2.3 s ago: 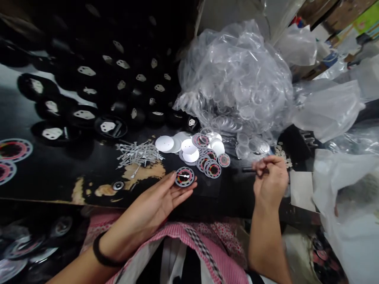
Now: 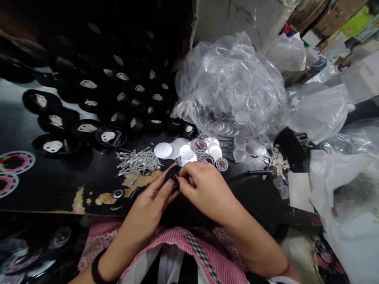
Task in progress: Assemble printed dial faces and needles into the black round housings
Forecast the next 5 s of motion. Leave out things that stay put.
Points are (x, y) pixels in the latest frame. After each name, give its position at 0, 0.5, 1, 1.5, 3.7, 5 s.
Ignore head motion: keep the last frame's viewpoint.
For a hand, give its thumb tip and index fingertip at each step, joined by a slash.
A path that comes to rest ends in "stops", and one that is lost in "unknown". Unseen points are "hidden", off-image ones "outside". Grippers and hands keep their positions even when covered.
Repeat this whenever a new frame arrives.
black round housing with dial: (176, 178) (170, 180) (176, 176) (167, 159) hidden hidden
black round housing: (54, 145) (54, 145) (54, 145) (54, 145) (89, 178) (139, 171)
clear plastic cover: hidden (212, 138) (181, 173) (196, 174) hidden hidden
left hand: (176, 179)/(176, 169) (174, 176)/(176, 174) (169, 171)/(177, 168) (157, 156)/(172, 155) (107, 185)/(86, 153) (128, 168)/(143, 162)
right hand: (182, 178)/(181, 183) (215, 141)/(212, 134) (190, 166)/(186, 159) (204, 167)/(196, 160) (146, 188)/(143, 181) (169, 169)/(164, 158)

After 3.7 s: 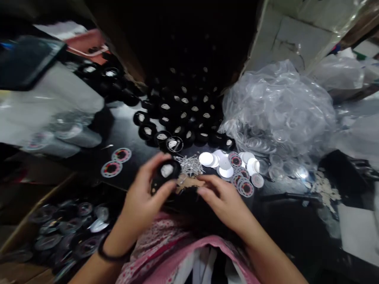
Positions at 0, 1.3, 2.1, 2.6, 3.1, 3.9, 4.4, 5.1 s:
black round housing: (166, 173) (195, 173) (209, 184) (210, 183) (211, 183) (158, 191) (182, 180) (205, 179)
printed dial face: hidden (215, 179) (213, 187) (213, 186) (213, 186) (159, 191) (181, 180) (206, 180)
white gauge needle: hidden hidden hidden hidden hidden hidden (198, 184) (207, 183)
left hand: (175, 180)/(164, 155) (189, 170)/(196, 167) (206, 185)/(209, 175) (207, 184)/(210, 175) (206, 184)/(210, 176) (162, 189)/(161, 187) (181, 181)/(186, 178) (209, 182)/(206, 174)
right hand: (201, 187)/(196, 181) (217, 176)/(213, 165) (213, 179)/(218, 179) (214, 179)/(219, 179) (215, 178)/(220, 179) (185, 181)/(185, 180) (199, 183)/(199, 184) (211, 183)/(210, 188)

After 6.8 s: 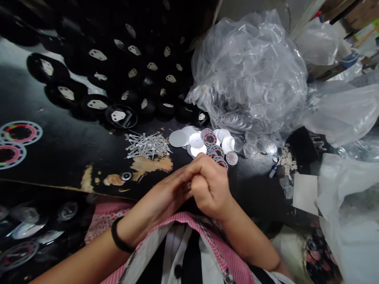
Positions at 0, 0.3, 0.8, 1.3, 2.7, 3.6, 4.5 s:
black round housing: (187, 172) (196, 173) (196, 173) (194, 168) (193, 166) (161, 188) hidden
black round housing: (121, 117) (121, 117) (121, 117) (121, 117) (121, 117) (121, 117) (104, 121)
thin black hand tool: (234, 175) (211, 177) (273, 167) (267, 170) stops
printed dial face: (188, 172) (196, 173) (196, 173) (194, 169) (194, 168) hidden hidden
white gauge needle: (188, 171) (195, 173) (195, 172) hidden hidden hidden hidden
left hand: (196, 174)/(197, 170) (195, 171)/(196, 168) (189, 169)/(199, 168) (193, 164)/(195, 157) (196, 161)/(198, 154) (163, 189)/(168, 173) (111, 127)/(98, 113)
right hand: (192, 174)/(186, 185) (227, 190)/(219, 213) (288, 163)/(284, 159) (198, 170)/(195, 169) (201, 164)/(196, 159) (147, 187)/(161, 185) (179, 140)/(179, 131)

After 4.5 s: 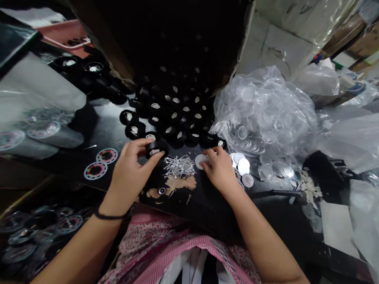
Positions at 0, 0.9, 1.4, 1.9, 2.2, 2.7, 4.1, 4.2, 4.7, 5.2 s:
black round housing: (156, 149) (197, 174) (201, 178) (184, 192) (172, 186) (179, 177) (198, 186) (199, 186) (214, 191) (213, 190)
thin black hand tool: (285, 192) (285, 192) (285, 192) (285, 192) (285, 192) (285, 192) hidden hidden (221, 190) (254, 191)
printed dial face: hidden (201, 178) (202, 180) (186, 195) (172, 187) (179, 177) (199, 186) (200, 186) (214, 191) (213, 190)
white gauge needle: hidden hidden hidden hidden hidden hidden (201, 186) (201, 186) (214, 191) (212, 190)
left hand: (160, 153)/(154, 143) (190, 171)/(195, 167) (197, 177)/(203, 173) (187, 193)/(188, 182) (175, 185)/(173, 181) (182, 176)/(183, 170) unknown
right hand: (202, 161)/(202, 154) (208, 174)/(201, 169) (207, 174)/(212, 173) (198, 185)/(197, 185) (194, 166)/(196, 165) (195, 176)/(197, 179) (256, 183)/(258, 190) (278, 181)/(276, 184) (237, 187)/(232, 194) (215, 200)/(214, 212)

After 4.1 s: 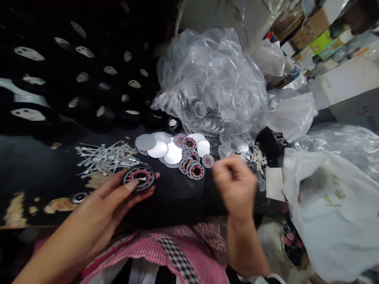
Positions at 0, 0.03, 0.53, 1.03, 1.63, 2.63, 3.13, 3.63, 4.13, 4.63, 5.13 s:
black round housing: (144, 179) (145, 179) (166, 181) (163, 181) (162, 180) (155, 176) (155, 175) (158, 184) outside hidden hidden
black round housing: (28, 116) (28, 116) (28, 116) (28, 116) (28, 116) (28, 116) (28, 116) (28, 116) (28, 116) (28, 120) (118, 184)
thin black hand tool: hidden hidden (171, 180) (213, 173) (240, 169) (244, 171) stops
printed dial face: (144, 179) (145, 179) (166, 181) (163, 181) (162, 180) (156, 176) (155, 175) hidden hidden hidden hidden
white gauge needle: (146, 179) (146, 179) (166, 181) (164, 181) (162, 180) (157, 175) (154, 174) hidden hidden hidden hidden
clear plastic cover: hidden hidden hidden hidden hidden hidden (202, 128) (159, 189) outside hidden hidden
right hand: (212, 165)/(214, 172) (234, 161)/(232, 164) (190, 174)/(183, 183) (161, 195)/(161, 208) (254, 162)/(249, 161) (176, 155)/(169, 154) (198, 134)/(193, 126) (162, 158)/(161, 169) (138, 169)/(137, 175) (132, 182)/(131, 187) (122, 174)/(130, 176)

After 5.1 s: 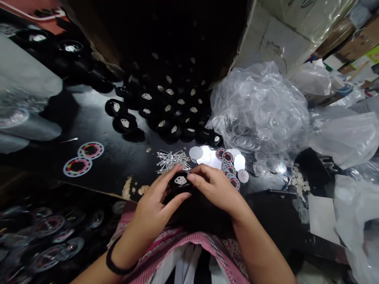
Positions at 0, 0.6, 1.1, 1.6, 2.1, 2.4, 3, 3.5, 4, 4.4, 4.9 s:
black round housing: (181, 182) (172, 178) (180, 171) (195, 176) (194, 181) (195, 183) (169, 187) (172, 171) (174, 176) (190, 175) (186, 180)
printed dial face: hidden (198, 154) (205, 172) (198, 178) (196, 183) (198, 186) (170, 187) (171, 171) (174, 176) (191, 177) (189, 184)
left hand: (188, 190)/(181, 164) (165, 170)/(177, 168) (175, 166)/(184, 162) (193, 177)/(196, 168) (192, 182)/(195, 172) (196, 187)/(197, 174) (171, 185)/(170, 180) (172, 172)/(176, 171) (175, 174)/(174, 164) (194, 178)/(193, 168) (192, 187)/(191, 175)
right hand: (187, 175)/(189, 178) (198, 154)/(197, 149) (208, 171)/(206, 162) (200, 172)/(205, 172) (198, 178)/(207, 180) (199, 180)/(208, 182) (193, 170)/(192, 172) (189, 171)/(188, 173) (193, 178)/(197, 183) (196, 179)/(195, 184) (195, 186)/(198, 195)

